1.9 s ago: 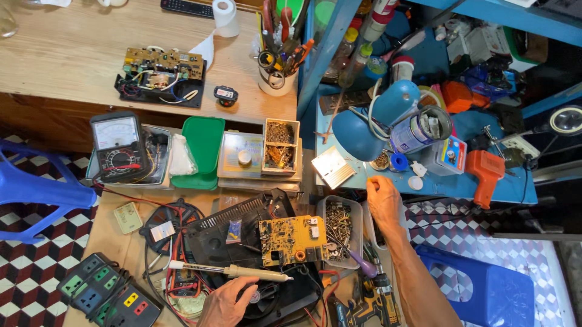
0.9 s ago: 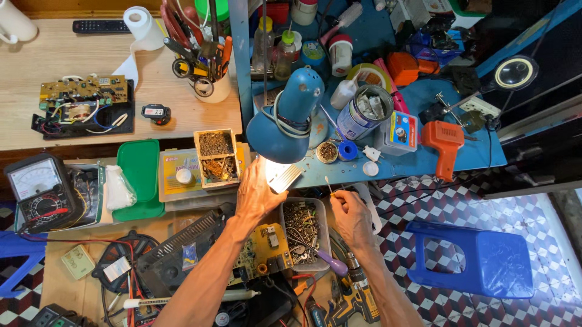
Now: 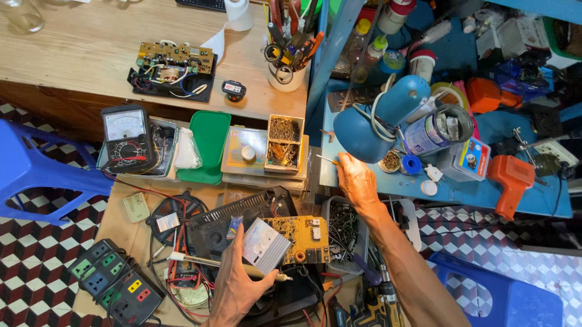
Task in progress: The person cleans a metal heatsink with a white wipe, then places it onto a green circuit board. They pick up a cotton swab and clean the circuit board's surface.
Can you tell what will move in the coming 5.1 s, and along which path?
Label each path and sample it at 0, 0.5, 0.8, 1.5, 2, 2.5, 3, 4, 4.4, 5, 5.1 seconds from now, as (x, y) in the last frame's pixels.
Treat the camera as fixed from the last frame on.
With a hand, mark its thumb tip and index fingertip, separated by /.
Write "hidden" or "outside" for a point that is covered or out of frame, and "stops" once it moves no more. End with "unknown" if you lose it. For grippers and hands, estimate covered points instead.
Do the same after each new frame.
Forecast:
finned silver metal heatsink: (266, 245) (283, 249) (292, 274) (171, 298) (101, 321) (78, 254) (110, 249) outside outside (211, 266) (208, 239)
small yellow-handled screwdriver: (333, 162) (335, 174) stops
left hand: (275, 275)/(236, 222) (282, 282)/(262, 217) (281, 303)/(291, 233) (102, 308)/(159, 257) outside/(99, 283) (28, 249)/(93, 222) (75, 236)/(131, 224) outside/(117, 304) (159, 320)/(208, 294) (173, 250)/(217, 240) (172, 224)/(210, 218)
right hand: (339, 168)/(340, 160) (315, 222)/(310, 217) (311, 259)/(294, 254) (206, 301)/(188, 295) (250, 269)/(247, 264) (229, 252)/(243, 234) (190, 287)/(194, 284) (280, 318)/(293, 297) (301, 314)/(303, 298) (274, 186)/(271, 178) (272, 155)/(270, 146)

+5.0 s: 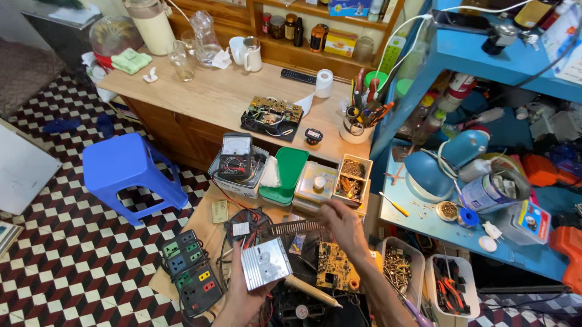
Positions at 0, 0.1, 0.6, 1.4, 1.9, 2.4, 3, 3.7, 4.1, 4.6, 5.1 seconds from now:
finned silver metal heatsink: (266, 263) (263, 241) (281, 194) (288, 173) (287, 168) stops
white toilet paper roll: (324, 84) (324, 84) (324, 84) (324, 84) (324, 84) (308, 85) (303, 88) (311, 99) (301, 87) stops
crumpled white tissue wipe: hidden hidden hidden hidden hidden hidden (298, 153) (294, 148) (269, 143) (290, 284) (321, 299)
folded white tissue piece: hidden hidden hidden hidden hidden hidden hidden hidden hidden (309, 227) outside
left hand: (234, 246)/(266, 247) (235, 225)/(262, 229) (262, 187)/(278, 196) (291, 175)/(280, 177) (272, 208)/(270, 209) (277, 154)/(274, 149) (293, 136)/(294, 146) (294, 139)/(296, 154) (270, 143)/(271, 156) (297, 267)/(289, 283) (319, 282)/(328, 284)
right hand: (326, 209)/(321, 203) (329, 183)/(325, 178) (325, 148)/(326, 148) (311, 120)/(314, 120) (307, 112)/(312, 117) (316, 121)/(316, 121) (314, 111)/(307, 120) (319, 119)/(319, 124) (301, 121)/(294, 136) (316, 234)/(305, 238) outside

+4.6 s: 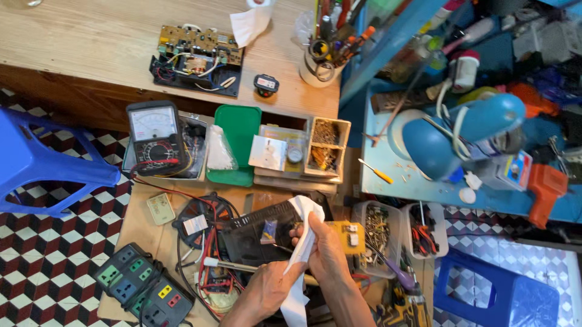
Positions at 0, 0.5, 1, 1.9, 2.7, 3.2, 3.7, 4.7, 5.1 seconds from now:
finned silver metal heatsink: (268, 153) (268, 153) (268, 153) (259, 154) (373, 243) (389, 262) (368, 279) (399, 274) (407, 266)
crumpled white tissue wipe: (296, 277) (328, 278) (384, 263) (376, 243) (407, 263) (386, 283) (361, 309) (385, 270) (391, 269)
folded white tissue piece: (307, 213) (497, 288) (398, 273) (370, 225) (397, 229) stops
left hand: (302, 265)/(296, 277) (324, 263)/(332, 260) (390, 271)/(382, 249) (242, 159)/(235, 157) (343, 243)/(335, 233) (360, 257)/(351, 241) (336, 240)/(360, 223) (388, 255)/(367, 222) (391, 238)/(385, 232)
right hand: (315, 215)/(303, 218) (488, 289)/(484, 278) (388, 271)/(389, 264) (381, 238)/(381, 230) (411, 258)/(403, 252) (393, 261)/(378, 256) (369, 285)/(354, 287) (386, 263)/(384, 258) (392, 257)/(390, 249)

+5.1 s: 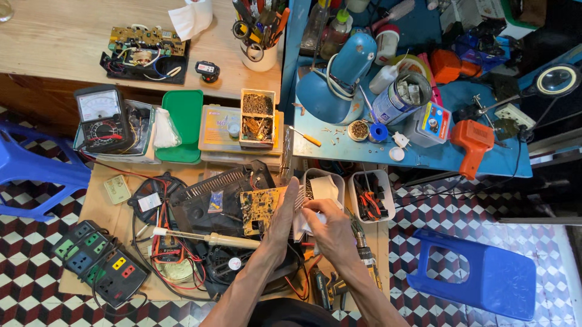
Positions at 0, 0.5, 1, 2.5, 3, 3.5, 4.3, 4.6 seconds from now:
finned silver metal heatsink: (299, 205) (294, 211) (297, 213) (295, 212) (292, 208) (291, 206) (278, 213) (272, 205)
crumpled white tissue wipe: (307, 223) (313, 228) (314, 228) (306, 217) (311, 217) (307, 216) (347, 169) (354, 196)
left hand: (290, 185)/(305, 193) (278, 183)/(302, 202) (284, 185)/(302, 199) (281, 182)/(296, 191) (276, 178)/(286, 182) (275, 177)/(284, 176) (252, 186)/(287, 194) (243, 182)/(281, 186)
right hand: (305, 211)/(307, 206) (302, 207)/(302, 210) (304, 208)/(304, 213) (299, 209)/(301, 204) (304, 202)/(299, 200) (296, 202)/(294, 202) (349, 155)/(350, 155) (358, 182)/(355, 178)

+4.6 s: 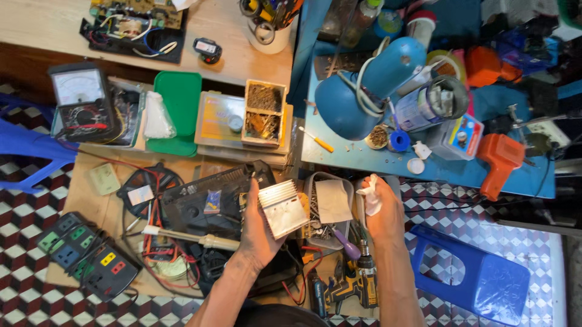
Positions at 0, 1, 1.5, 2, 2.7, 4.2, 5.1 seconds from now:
finned silver metal heatsink: (283, 209) (286, 208) (287, 206) (286, 208) (287, 198) (291, 205) (287, 200)
crumpled white tissue wipe: (370, 195) (297, 196) (301, 195) (301, 196) (314, 209) (303, 198) (302, 202)
left hand: (251, 183)/(294, 186) (267, 198)/(290, 189) (274, 200)/(294, 186) (273, 201)/(290, 182) (261, 184)/(287, 171) (276, 197)/(297, 189) (271, 192)/(296, 181)
right hand: (376, 182)/(373, 176) (305, 203)/(303, 189) (301, 206)/(301, 194) (296, 213)/(297, 203) (326, 203)/(320, 199) (301, 207)/(304, 203) (291, 220)/(292, 211)

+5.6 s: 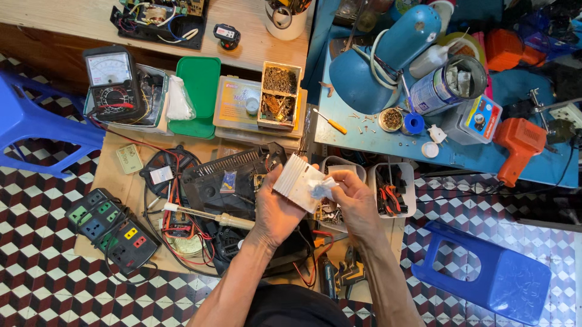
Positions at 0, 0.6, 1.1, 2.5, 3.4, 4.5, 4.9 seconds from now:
finned silver metal heatsink: (300, 183) (301, 186) (304, 189) (299, 191) (295, 199) (301, 195) (306, 196)
crumpled white tissue wipe: (321, 188) (314, 186) (318, 183) (308, 196) (312, 200) (291, 212) (291, 203)
left hand: (277, 167)/(304, 160) (283, 168)/(306, 166) (285, 171)/(309, 171) (287, 174)/(306, 175) (259, 172)/(302, 173) (274, 172)/(307, 176) (276, 173)/(312, 169)
right hand: (329, 187)/(324, 180) (333, 190)/(324, 180) (324, 184)/(321, 174) (311, 208)/(315, 184) (304, 199)/(304, 188) (291, 222)/(293, 214) (295, 214)/(294, 206)

